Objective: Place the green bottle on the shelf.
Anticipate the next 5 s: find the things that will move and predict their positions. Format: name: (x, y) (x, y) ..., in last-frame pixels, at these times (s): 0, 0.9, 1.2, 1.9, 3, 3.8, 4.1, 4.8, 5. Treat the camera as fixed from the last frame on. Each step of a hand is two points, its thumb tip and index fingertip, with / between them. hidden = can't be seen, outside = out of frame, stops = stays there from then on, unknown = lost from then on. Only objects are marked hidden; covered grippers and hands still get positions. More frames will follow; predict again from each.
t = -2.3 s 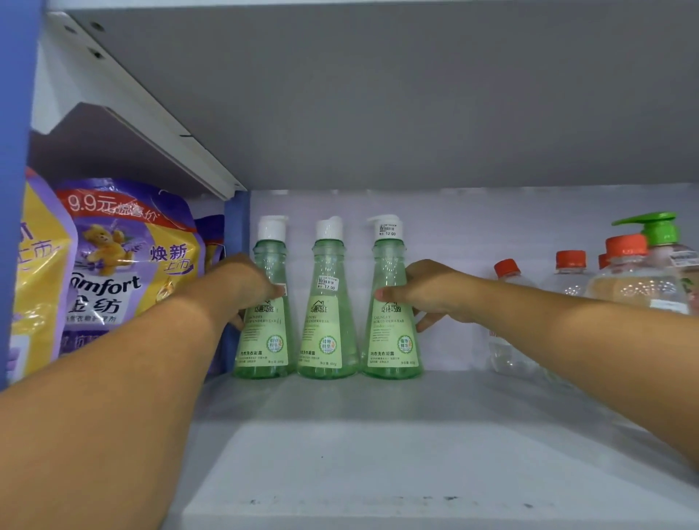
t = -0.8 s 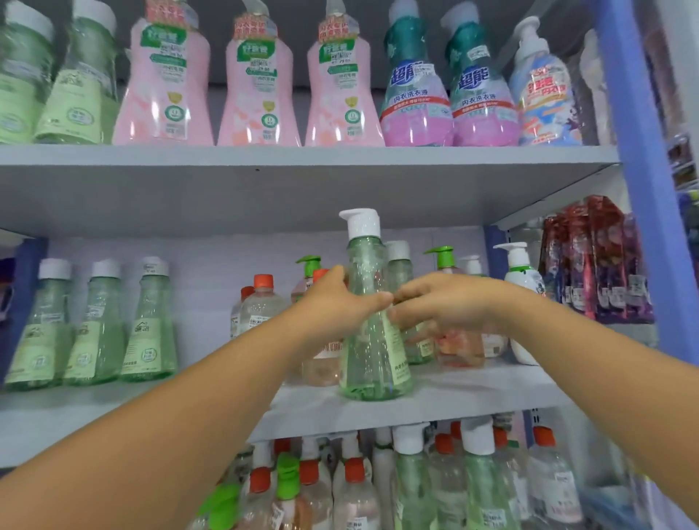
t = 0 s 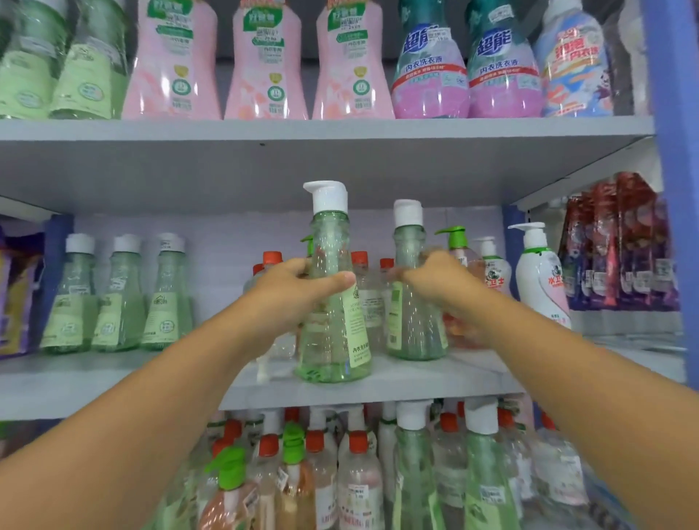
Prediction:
green bottle with white pump: (332, 295) (26, 292) outside (23, 307) (27, 308) (18, 307) stops
green bottle with white pump: (414, 293) (216, 287) (115, 304) (97, 305) (83, 307) (88, 306) (90, 306) (80, 298) (80, 298)
left hand: (357, 271)/(342, 269) (62, 258)/(62, 257) (10, 280)/(14, 271) (34, 284)/(40, 291) (41, 282)/(42, 287) (28, 285)/(28, 286) (28, 291)/(33, 289) outside (118, 263)/(108, 258)
right hand: (388, 270)/(404, 269) (178, 252)/(206, 263) (93, 276)/(109, 281) (82, 290)/(93, 287) (49, 279)/(74, 273) (49, 297)/(87, 287) (58, 311)/(85, 301) (94, 301)/(137, 284) (250, 243)/(256, 240)

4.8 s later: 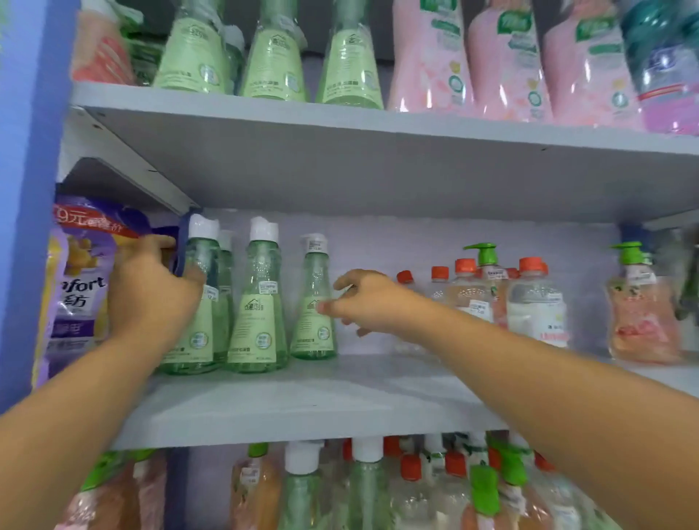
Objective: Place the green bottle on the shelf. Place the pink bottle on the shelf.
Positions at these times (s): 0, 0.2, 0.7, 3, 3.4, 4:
pink bottle with green pump: (494, 297) (494, 297) (494, 297) outside outside outside
pink bottle with green pump: (642, 311) (642, 311) (642, 311) hidden outside outside
clear bottle with red cap: (470, 306) (470, 306) (435, 318) (423, 314) stops
clear bottle with red cap: (537, 309) (537, 309) (565, 318) hidden hidden (596, 316)
left hand: (195, 266)/(172, 248) (344, 263)/(326, 256) (506, 315)/(452, 284) outside/(282, 515) outside outside/(250, 508)
right hand: (314, 303)/(330, 286) (493, 248)/(492, 245) (529, 320)/(542, 312) unknown

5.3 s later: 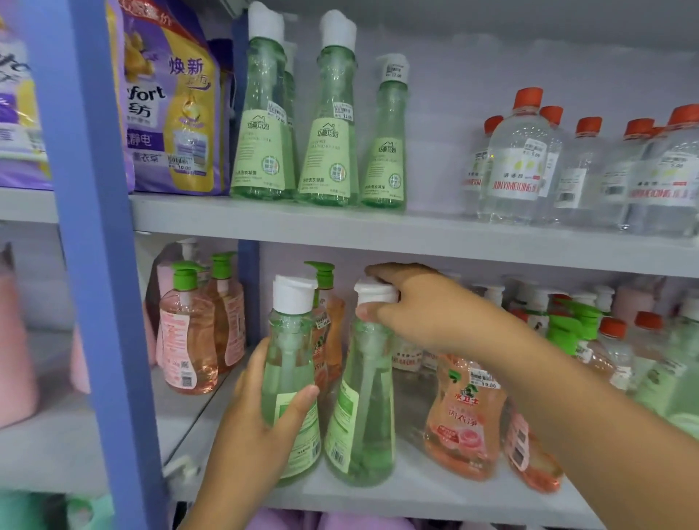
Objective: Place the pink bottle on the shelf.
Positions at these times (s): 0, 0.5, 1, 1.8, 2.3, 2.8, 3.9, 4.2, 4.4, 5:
green bottle with white pump: (291, 393) (294, 399) (434, 254) (324, 129) (332, 136) (289, 133) (219, 121) (225, 125) (228, 126) (235, 127)
green bottle with white pump: (365, 396) (373, 406) (655, 244) (414, 147) (394, 149) stops
left hand: (313, 390)/(273, 333) (320, 429)/(299, 384) (651, 315)/(495, 219) (368, 109)/(306, 112) (355, 130)/(322, 126) (341, 145)/(262, 96) (262, 161)/(197, 113) (270, 161)/(194, 110) (270, 161)/(202, 117) (268, 154)/(212, 123)
right hand: (357, 303)/(364, 258) (354, 401)/(363, 378) outside/(698, 148) (398, 116)/(422, 135) (392, 127)/(386, 131) (384, 128)/(395, 121) (381, 116)/(402, 111) (385, 118)/(384, 122) (387, 120)/(386, 120) (387, 131)/(388, 122)

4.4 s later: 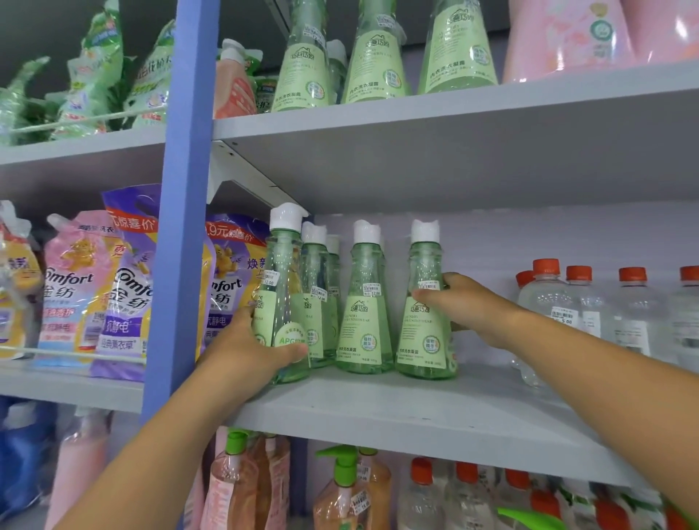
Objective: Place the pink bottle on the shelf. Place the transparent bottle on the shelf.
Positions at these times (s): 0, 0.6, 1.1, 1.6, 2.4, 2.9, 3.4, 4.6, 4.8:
green bottle with white pump: (426, 310) (426, 310) (425, 310) (431, 286) stops
clear bottle with red cap: (549, 325) (549, 325) (549, 325) (549, 325) (543, 329) (514, 294) stops
clear bottle with red cap: (585, 315) (585, 315) (585, 315) (585, 315) (585, 315) (585, 315) (591, 327) (572, 329) (574, 330)
left hand: (308, 342)/(261, 306) (307, 336)/(266, 314) (309, 334)/(260, 308) (345, 305)/(322, 262) (579, 301)/(540, 279) (580, 270)/(557, 224) (624, 299)/(567, 293) (528, 283)/(506, 289) (528, 285)/(509, 293)
right hand: (413, 291)/(413, 288) (414, 300)/(416, 288) (414, 297)/(419, 295) (434, 278)/(448, 264) outside outside outside (548, 279)/(579, 284) (555, 283)/(574, 291)

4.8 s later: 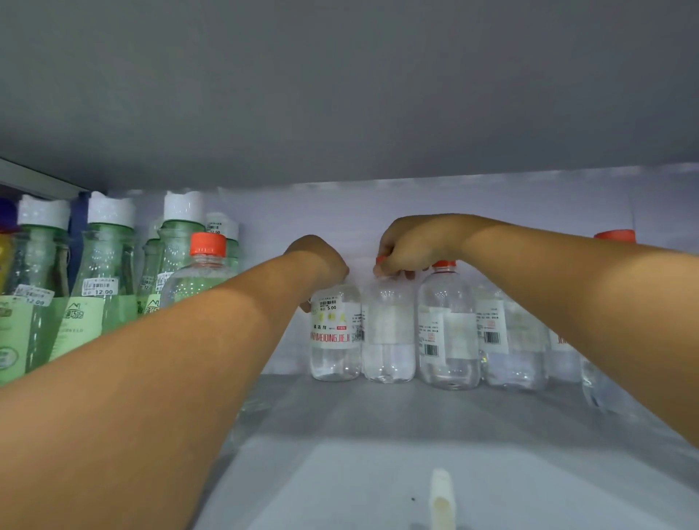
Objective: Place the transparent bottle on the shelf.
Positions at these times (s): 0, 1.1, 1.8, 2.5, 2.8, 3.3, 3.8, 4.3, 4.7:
clear bottle with red cap: (512, 331) (512, 331) (509, 324) (495, 320) stops
left hand: (342, 273)/(328, 284) (348, 270)/(330, 280) (469, 277)/(452, 253) (431, 267)/(434, 272) (444, 258)/(422, 269) (451, 260)/(426, 269) (450, 263)/(430, 270) (456, 262)/(425, 265) (447, 266)/(428, 275)
right hand: (370, 270)/(395, 279) (365, 270)/(388, 278) (505, 273)/(517, 271) (465, 260)/(494, 258) (479, 258)/(487, 263) (487, 259)/(488, 266) (471, 261)/(497, 266) (481, 264)/(486, 272) (473, 260)/(499, 268)

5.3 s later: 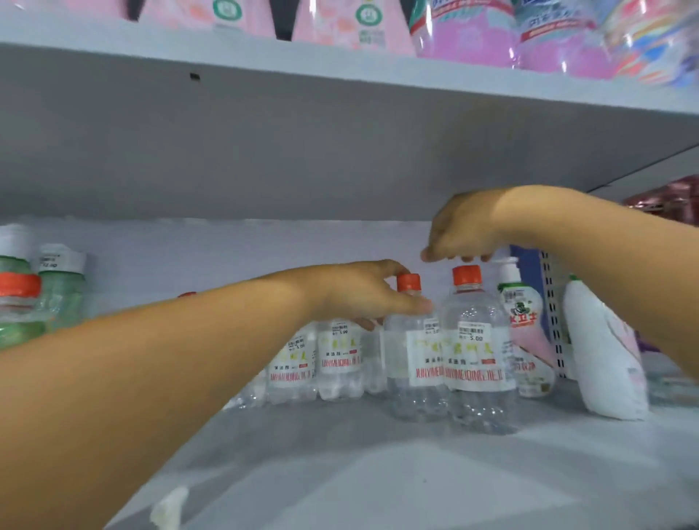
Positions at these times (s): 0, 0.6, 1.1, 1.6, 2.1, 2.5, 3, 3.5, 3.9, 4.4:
clear bottle with red cap: (415, 352) (213, 363) (155, 369) (230, 361) (263, 361) stops
clear bottle with red cap: (478, 352) (493, 348) (456, 340) (432, 340) stops
left hand: (440, 306)/(417, 284) (246, 327)/(246, 277) (190, 329)/(188, 291) (260, 327)/(257, 293) (294, 323)/(284, 284) (300, 341)/(272, 296) (280, 335)/(282, 305) (280, 333)/(277, 303) (284, 336)/(275, 300) (287, 340)/(282, 304)
right hand: (416, 255)/(442, 255) (458, 287)/(463, 290) (434, 291)/(435, 293) (408, 303)/(432, 305) (413, 298)/(419, 296) (377, 282)/(386, 292) (366, 290)/(385, 302) (365, 311)/(369, 286) (369, 321)/(371, 293) (415, 313)/(431, 310)

